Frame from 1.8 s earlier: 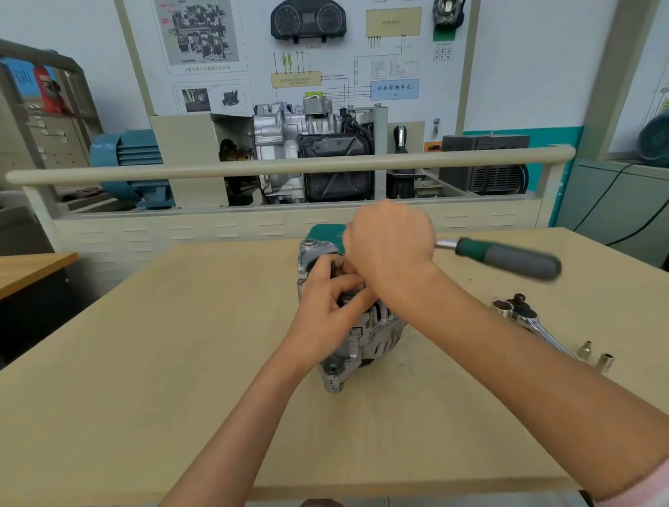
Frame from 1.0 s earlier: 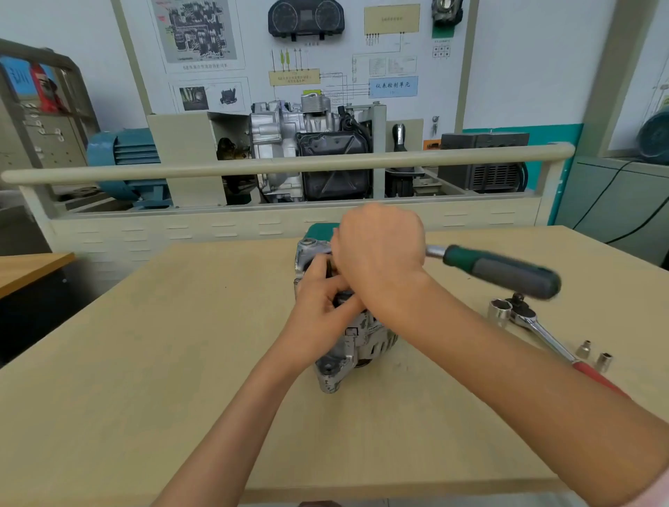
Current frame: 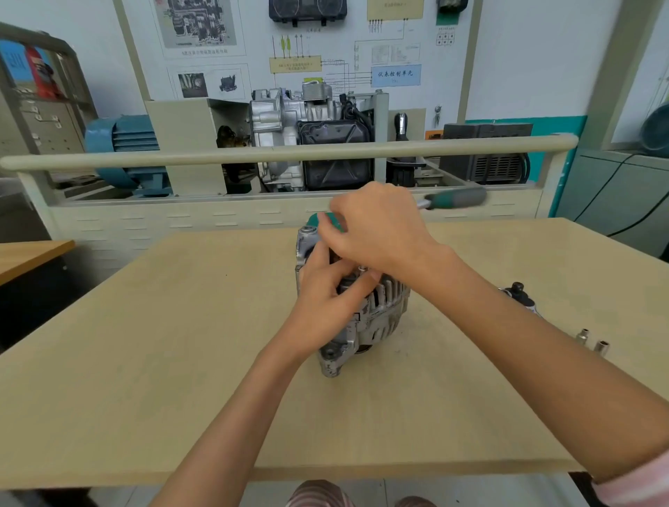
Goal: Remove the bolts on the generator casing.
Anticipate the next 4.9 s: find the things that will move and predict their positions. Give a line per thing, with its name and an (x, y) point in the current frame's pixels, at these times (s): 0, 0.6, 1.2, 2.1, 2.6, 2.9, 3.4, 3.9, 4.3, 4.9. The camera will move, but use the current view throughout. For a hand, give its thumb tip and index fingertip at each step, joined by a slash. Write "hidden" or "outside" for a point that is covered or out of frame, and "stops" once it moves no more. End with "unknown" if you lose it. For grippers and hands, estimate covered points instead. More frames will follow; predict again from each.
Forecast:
ratchet wrench with green and gray handle: (430, 202) (457, 213) (453, 231) (446, 206) (457, 230) (415, 196) (450, 205) (462, 218) (434, 203) (451, 206)
left hand: (379, 264)/(386, 290) (387, 269)/(389, 279) (372, 275)/(380, 290) (379, 265)/(384, 286) (374, 271)/(377, 291) (378, 265)/(391, 278) (383, 266)/(384, 286) (381, 273)/(387, 278) (379, 263)/(397, 281) (375, 262)/(390, 280)
right hand: (318, 208)/(350, 227) (332, 204)/(365, 220) (350, 202)/(363, 223) (324, 205)/(353, 220) (362, 200)/(365, 222) (313, 216)/(351, 232) (345, 201)/(357, 221) (352, 199)/(367, 221) (327, 219)/(365, 230) (341, 209)/(365, 222)

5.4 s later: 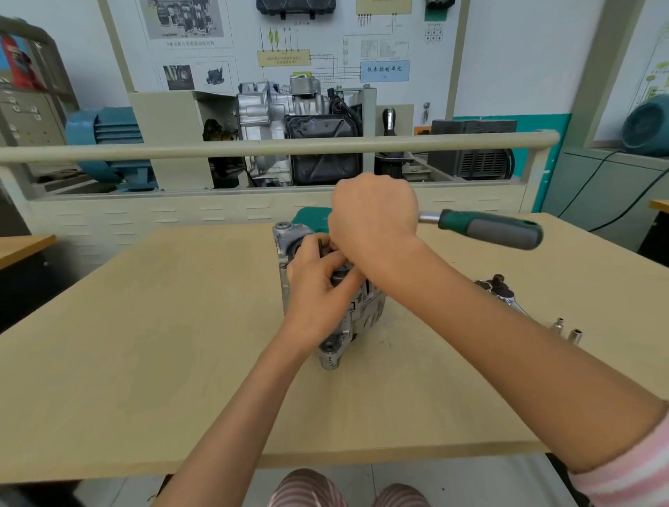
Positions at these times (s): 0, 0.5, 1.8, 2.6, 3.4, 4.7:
ratchet wrench with green and gray handle: (446, 220) (450, 242) (387, 197) (439, 222) (438, 224) (405, 191)
left hand: (362, 262)/(371, 276) (360, 260)/(366, 264) (352, 260)/(364, 267) (355, 263)/(363, 278) (362, 253)/(367, 254) (363, 259)/(363, 267)
right hand: (347, 196)/(353, 213) (349, 201)/(362, 214) (296, 204)/(332, 220) (330, 189)/(343, 217) (333, 193)/(354, 210) (306, 206)/(343, 218)

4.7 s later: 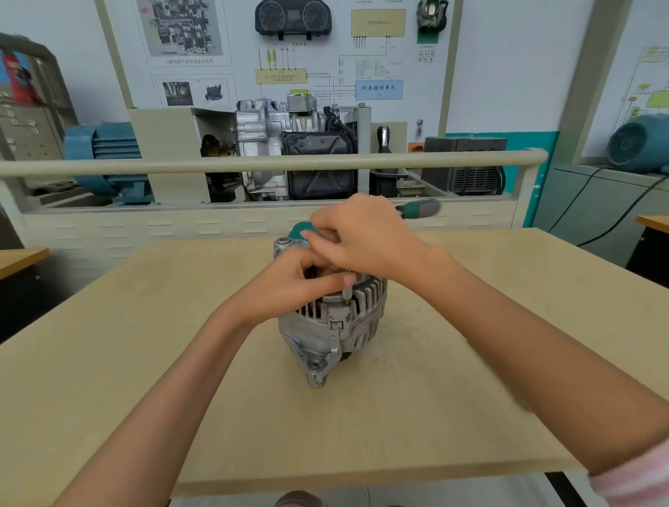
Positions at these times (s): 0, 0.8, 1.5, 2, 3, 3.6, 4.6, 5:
ratchet wrench with green and gray handle: (398, 212) (383, 205) (424, 224) (380, 203) (425, 236) (398, 213) (420, 223) (378, 208)
left hand: (358, 277)/(358, 286) (355, 282)/(349, 281) (353, 282)/(347, 284) (352, 275)/(351, 271) (345, 286)/(336, 284) (354, 280)/(334, 286) (349, 281)/(329, 283) (351, 277)/(324, 286)
right hand: (302, 226)/(338, 238) (292, 227)/(333, 241) (314, 211)/(337, 233) (287, 231)/(322, 239) (317, 210)/(334, 232) (288, 223)/(328, 238) (317, 212)/(328, 230) (294, 227)/(330, 239)

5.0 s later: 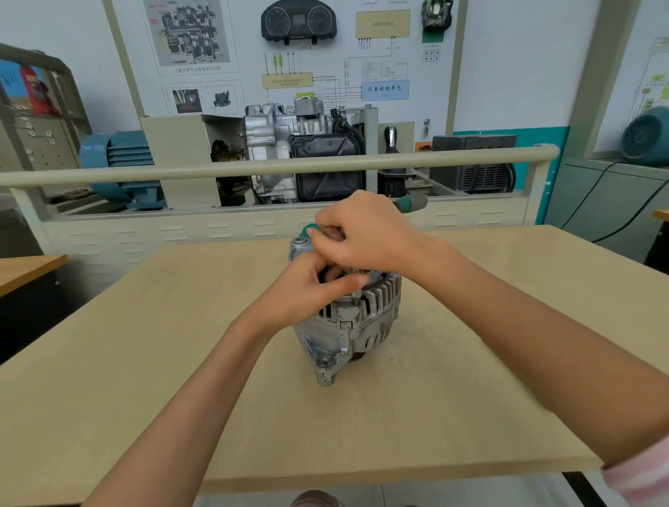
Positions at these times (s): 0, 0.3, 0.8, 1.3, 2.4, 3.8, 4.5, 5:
ratchet wrench with green and gray handle: (391, 207) (438, 223) (386, 196) (447, 232) (396, 206) (391, 206) (414, 210) (447, 233)
left hand: (365, 276)/(339, 285) (359, 284)/(348, 287) (370, 275)/(356, 278) (374, 278)/(347, 286) (364, 270)/(363, 278) (365, 273)/(347, 287) (370, 275)/(349, 283) (369, 279)/(353, 280)
right hand: (308, 227)/(344, 238) (329, 210)/(345, 234) (299, 229)/(338, 239) (346, 213)/(352, 221) (316, 233)/(346, 240) (309, 230)/(346, 237) (319, 226)/(352, 236) (334, 209)/(356, 230)

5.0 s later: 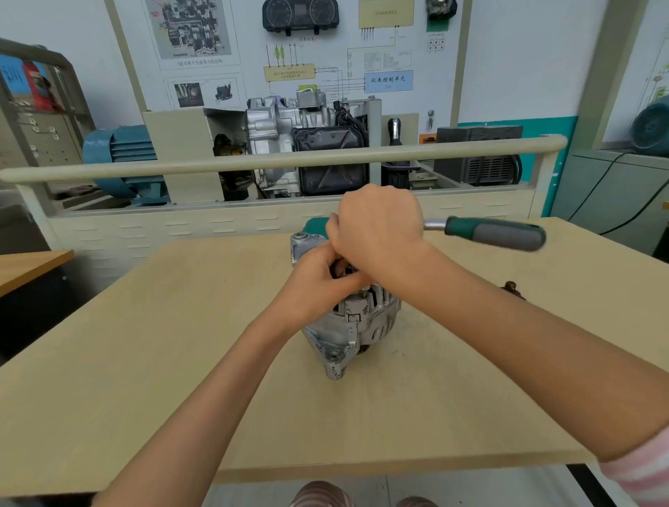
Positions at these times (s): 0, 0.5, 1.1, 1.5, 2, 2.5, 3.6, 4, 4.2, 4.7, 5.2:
ratchet wrench with green and gray handle: (452, 226) (396, 200) (407, 201) (462, 232) (435, 223) (459, 288) (446, 282) (439, 275) (448, 253) (396, 236) (434, 228)
long dark bolt: hidden hidden hidden hidden hidden (377, 283) (249, 350) (256, 352) stops
left hand: (373, 273)/(357, 274) (373, 270)/(346, 275) (375, 268)/(355, 276) (383, 272)/(366, 272) (379, 285)/(379, 284) (389, 259)/(373, 260) (261, 333)/(252, 339) (261, 311)/(261, 315) (255, 242)/(269, 233) (301, 250)/(312, 248) (344, 265)/(353, 263)
right hand: (337, 203)/(360, 223) (318, 222)/(350, 231) (323, 223)/(358, 229) (358, 205)/(371, 219) (405, 202)/(424, 225) (399, 242)/(397, 250) (383, 244)/(376, 240) (377, 240)/(368, 244) (395, 205)/(381, 219) (341, 212)/(371, 232) (342, 217)/(368, 232)

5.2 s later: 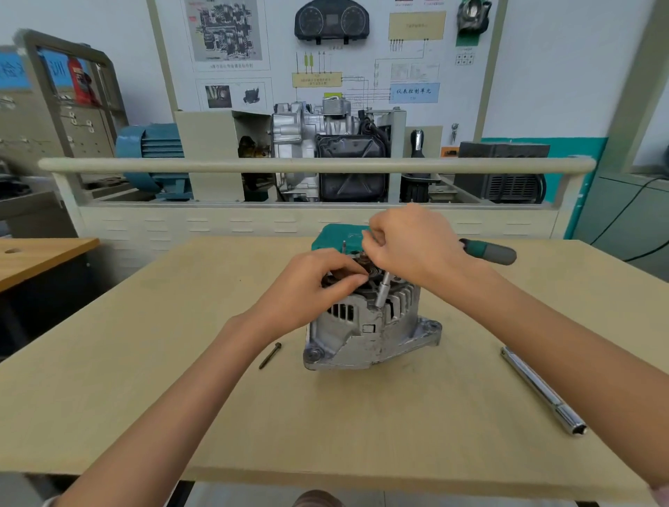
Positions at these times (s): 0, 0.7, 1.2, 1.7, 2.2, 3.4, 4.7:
ratchet wrench with green and gray handle: (455, 245) (437, 222) (426, 223) (455, 235) (384, 216) (472, 261) (419, 226)
left hand: (362, 275)/(370, 274) (382, 299)/(386, 289) (381, 293)/(379, 286) (383, 294)/(378, 290) (369, 296)/(376, 276) (386, 295)/(385, 293) (381, 294)/(377, 287)
right hand: (363, 227)/(388, 244) (355, 238)/(371, 249) (334, 233)/(358, 251) (337, 230)/(368, 249) (313, 235)/(340, 257) (366, 222)/(381, 244) (333, 236)/(365, 257)

